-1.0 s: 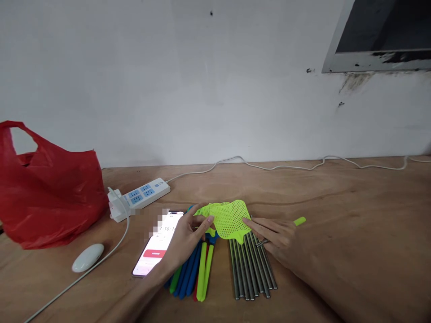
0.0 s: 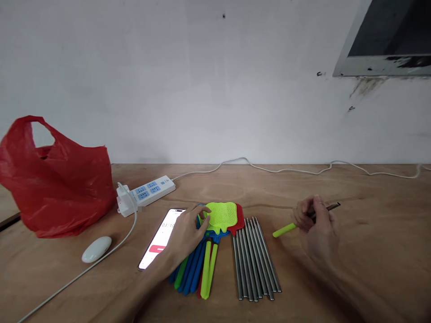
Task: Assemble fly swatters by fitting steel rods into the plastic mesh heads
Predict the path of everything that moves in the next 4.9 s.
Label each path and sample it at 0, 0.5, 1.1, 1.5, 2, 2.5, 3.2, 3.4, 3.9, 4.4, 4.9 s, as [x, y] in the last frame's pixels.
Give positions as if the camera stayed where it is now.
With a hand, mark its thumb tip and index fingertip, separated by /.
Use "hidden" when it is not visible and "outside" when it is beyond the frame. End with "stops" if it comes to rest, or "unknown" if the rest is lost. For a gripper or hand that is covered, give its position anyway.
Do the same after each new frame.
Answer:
lime green handle grip: [286, 230] [277, 227] hidden hidden hidden hidden hidden hidden [314, 245] [336, 247] hidden
telescopic steel rod: [323, 210] [281, 195] [251, 210] [241, 229] [242, 228] [235, 223] [242, 237] [247, 242] [275, 240] [305, 254] [302, 264]
left hand: [208, 217]/[210, 213] [210, 217]/[212, 216] [210, 215]/[213, 209] [222, 226]/[224, 221] [219, 222]/[220, 227] [213, 212]/[213, 218] [221, 221]/[220, 228] [225, 225]/[224, 231] [219, 218]/[220, 214] [218, 221]/[221, 222] [219, 220]/[221, 224]
right hand: [314, 196]/[304, 213] [274, 205]/[266, 211] [259, 219]/[257, 230] [252, 234]/[249, 239] [250, 233]/[241, 228] [254, 230]/[248, 225] [249, 244]/[247, 245] [251, 247]/[247, 246] [273, 234]/[269, 234] [286, 223]/[286, 222] [280, 223]/[281, 226]

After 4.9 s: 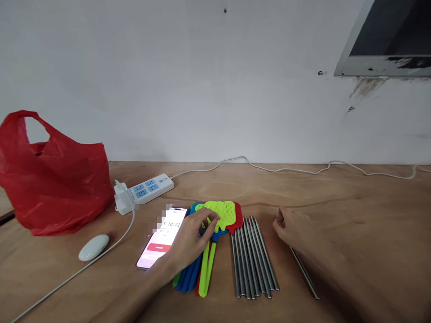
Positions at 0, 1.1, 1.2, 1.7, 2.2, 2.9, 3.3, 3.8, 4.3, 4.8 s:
lime green mesh swatter head: [222, 213] [222, 213] [222, 213] [222, 213] [222, 209] [226, 204] stops
lime green handle grip: hidden [267, 240] [263, 242] [230, 234] [226, 238] [223, 256] [212, 278] [217, 271] stops
telescopic steel rod: [300, 263] [271, 256] stops
telescopic steel rod: hidden hidden hidden hidden hidden hidden hidden hidden [225, 269] [219, 288]
left hand: [218, 219]/[219, 223] [214, 220]/[217, 221] [213, 219]/[216, 222] [213, 220]/[215, 222] [227, 246]/[218, 248] [227, 256]/[229, 256] [226, 259]/[214, 269] [231, 265]/[237, 265] [232, 261]/[238, 266] [231, 261]/[235, 257]
right hand: [278, 222]/[279, 225] [274, 217]/[275, 213] [270, 221]/[271, 216] [264, 211]/[244, 208] [257, 217]/[250, 216] [259, 221]/[256, 223] [255, 223]/[254, 228] stops

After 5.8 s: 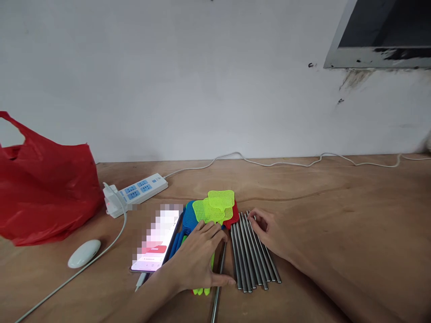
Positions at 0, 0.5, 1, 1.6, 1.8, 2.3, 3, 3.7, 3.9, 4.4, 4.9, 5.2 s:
telescopic steel rod: [219, 283] [214, 285] [215, 285] [217, 285] [216, 285] [219, 287] [235, 266] [245, 219] [257, 219] [241, 228] [239, 229] [243, 249]
left hand: [236, 290]/[226, 248] [234, 274]/[225, 249] [233, 289]/[223, 249] [239, 288]/[221, 250] [226, 289]/[222, 249] [230, 292]/[219, 253] [228, 236]/[214, 225] [213, 210]/[210, 212] [214, 212]/[211, 217] [230, 238]/[222, 252] [222, 237]/[216, 242] [224, 253]/[213, 265]
right hand: [250, 219]/[249, 223] [250, 219]/[249, 223] [251, 219]/[249, 223] [250, 219]/[249, 223] [251, 218]/[250, 223] [250, 218]/[249, 223] [244, 224]/[244, 232] [242, 234]/[244, 237] [256, 206]/[251, 223] [245, 224]/[247, 222] [248, 230]/[244, 226] [263, 247]/[275, 259]

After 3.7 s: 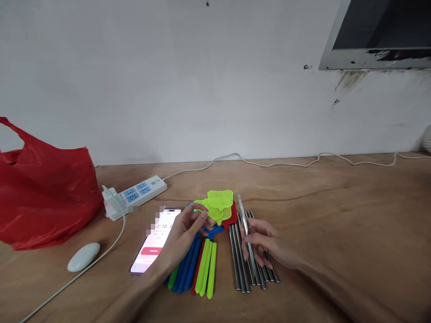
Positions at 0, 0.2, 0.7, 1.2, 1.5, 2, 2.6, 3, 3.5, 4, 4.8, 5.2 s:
telescopic steel rod: [269, 258] [269, 258] [269, 258] [269, 258] [269, 258] [269, 258] [269, 258] [269, 258] [269, 258] [271, 248] [277, 246] [277, 246]
telescopic steel rod: [244, 220] [256, 220] [240, 228] [238, 230] [242, 250] [239, 245] [236, 246] [241, 249] [249, 226] [270, 270] [279, 275] [285, 243]
left hand: [211, 212]/[208, 213] [213, 213]/[209, 219] [228, 239]/[221, 253] [221, 238]/[215, 243] [222, 254]/[213, 266] [198, 255]/[188, 268] [201, 253]/[193, 263] [225, 256]/[213, 265] [223, 241]/[217, 251] [222, 239]/[213, 254] [213, 236]/[206, 251] [209, 228]/[209, 227]
right hand: [240, 235]/[243, 238] [254, 207]/[249, 223] [243, 225]/[246, 223] [247, 230]/[243, 227] [261, 247]/[274, 259] [285, 238]/[290, 253] [287, 245]/[281, 254] [265, 248]/[267, 258] [266, 220]/[261, 223] [256, 211]/[250, 216] [256, 255]/[269, 259] [269, 204]/[270, 216]

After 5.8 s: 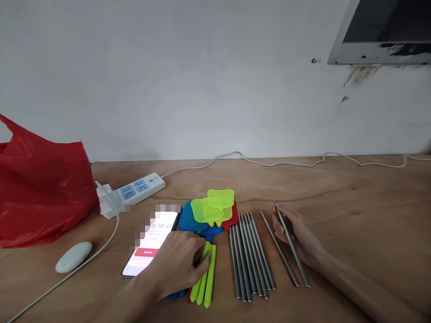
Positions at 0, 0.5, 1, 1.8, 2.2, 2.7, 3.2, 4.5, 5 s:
lime green mesh swatter head: [220, 200] [220, 200] [220, 200] [220, 200] [223, 211] [224, 214] [222, 215] [221, 222] [224, 229]
lime green handle grip: [210, 275] [211, 255] [215, 255] [268, 284] [294, 289] [341, 295] [337, 297] [331, 298] [331, 308]
telescopic steel rod: [292, 244] [250, 222] [254, 226] [272, 228] [278, 231] [282, 237] [277, 242] [274, 262] [277, 269]
left hand: [208, 253]/[192, 265] [217, 256]/[208, 263] [221, 258]/[215, 257] [220, 231]/[219, 206] [221, 224]/[224, 217] [228, 231]/[218, 221] [228, 232]/[218, 219] [214, 219]/[217, 208] [215, 225]/[214, 210]
right hand: [274, 205]/[274, 215] [271, 209]/[266, 211] [269, 213]/[262, 217] [272, 208]/[266, 218] [272, 208]/[267, 218] [264, 214]/[258, 228] [260, 225]/[254, 227] [251, 249]/[258, 253] [250, 251]/[257, 258]

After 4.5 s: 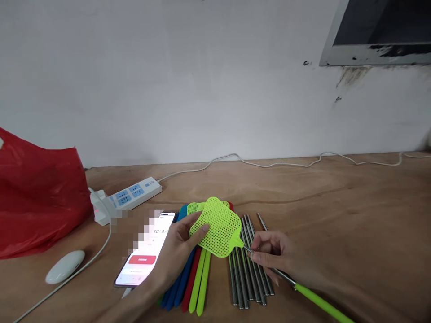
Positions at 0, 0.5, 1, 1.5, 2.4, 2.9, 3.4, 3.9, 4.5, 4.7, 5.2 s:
lime green mesh swatter head: [216, 227] [219, 234] [239, 200] [263, 198] [266, 200] stops
lime green handle grip: [325, 305] hidden hidden [340, 296] [338, 299] stops
telescopic steel rod: [267, 234] [267, 234] [267, 234] [267, 234] [274, 254] [270, 224] [260, 229] [261, 228] [254, 242] [254, 245] [291, 211]
telescopic steel rod: [271, 266] [274, 276] [279, 246] [296, 240] [281, 218] [281, 218] [281, 218] [281, 218] [281, 218] [281, 218] hidden
lime green handle grip: [197, 281] [197, 281] [197, 281] [197, 281] [195, 294] [205, 280] [216, 266] [213, 262] [214, 266] [214, 269] [281, 255]
left hand: [209, 223]/[213, 212] [211, 230]/[210, 214] [206, 226]/[207, 211] [209, 234]/[214, 226] [215, 263]/[200, 275] [214, 270]/[201, 280] [219, 268]/[216, 272] [220, 264]/[217, 266] [220, 267]/[218, 271] [222, 270]/[218, 274] [208, 238]/[205, 222]
right hand: [248, 254]/[255, 257] [246, 256]/[254, 263] [262, 222]/[263, 230] [281, 218]/[282, 225] [269, 235]/[274, 241] [273, 210]/[275, 217] [272, 214]/[268, 221] [272, 216]/[267, 222] [255, 243]/[258, 242] [255, 249]/[255, 244] [293, 198]/[288, 210]

